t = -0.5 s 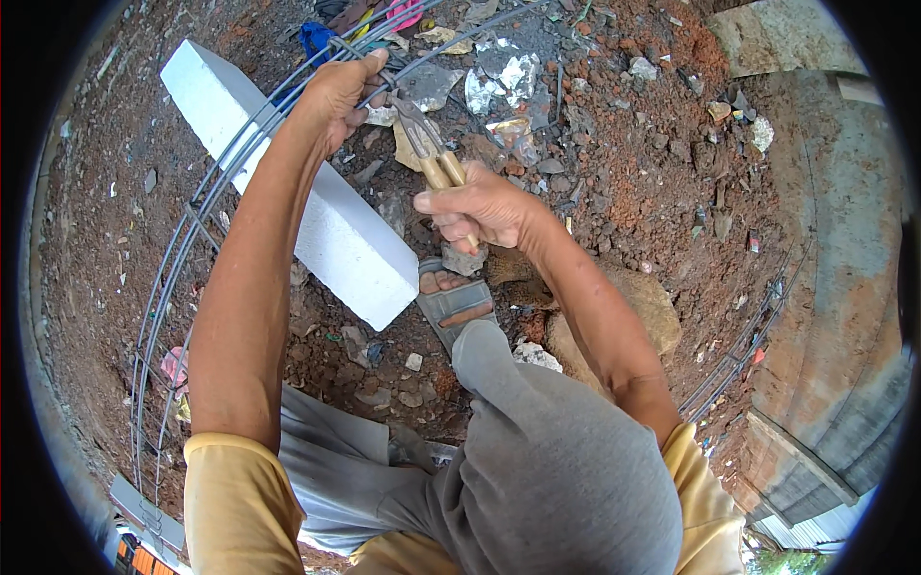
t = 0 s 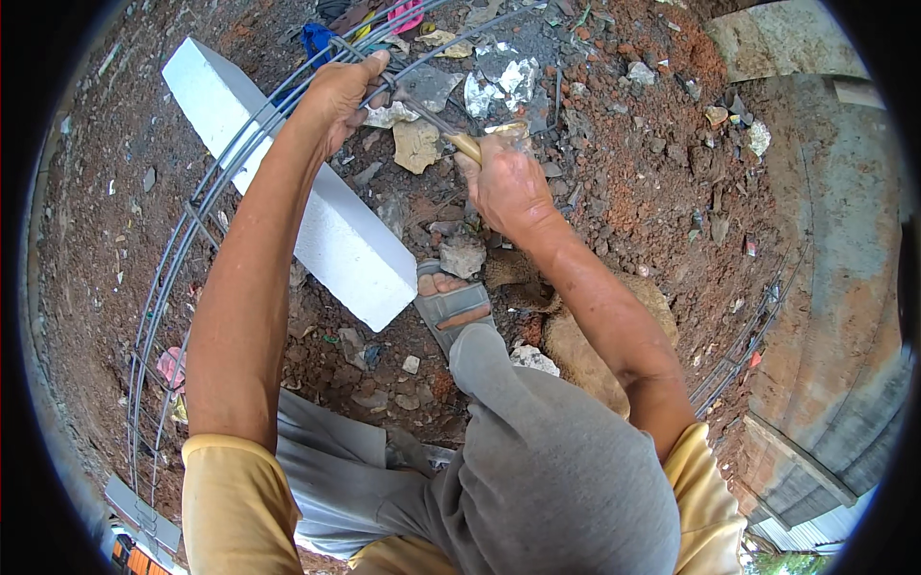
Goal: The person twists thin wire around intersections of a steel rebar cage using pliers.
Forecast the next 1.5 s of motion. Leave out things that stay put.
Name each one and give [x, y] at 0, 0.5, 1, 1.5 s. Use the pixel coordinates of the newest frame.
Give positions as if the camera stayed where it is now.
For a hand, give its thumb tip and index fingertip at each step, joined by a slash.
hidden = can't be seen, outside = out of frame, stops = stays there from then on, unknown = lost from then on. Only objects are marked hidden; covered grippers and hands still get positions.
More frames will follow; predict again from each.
right hand: [468, 152]/[485, 129] [466, 160]/[487, 117] [444, 193]/[461, 191] [478, 145]/[452, 196]

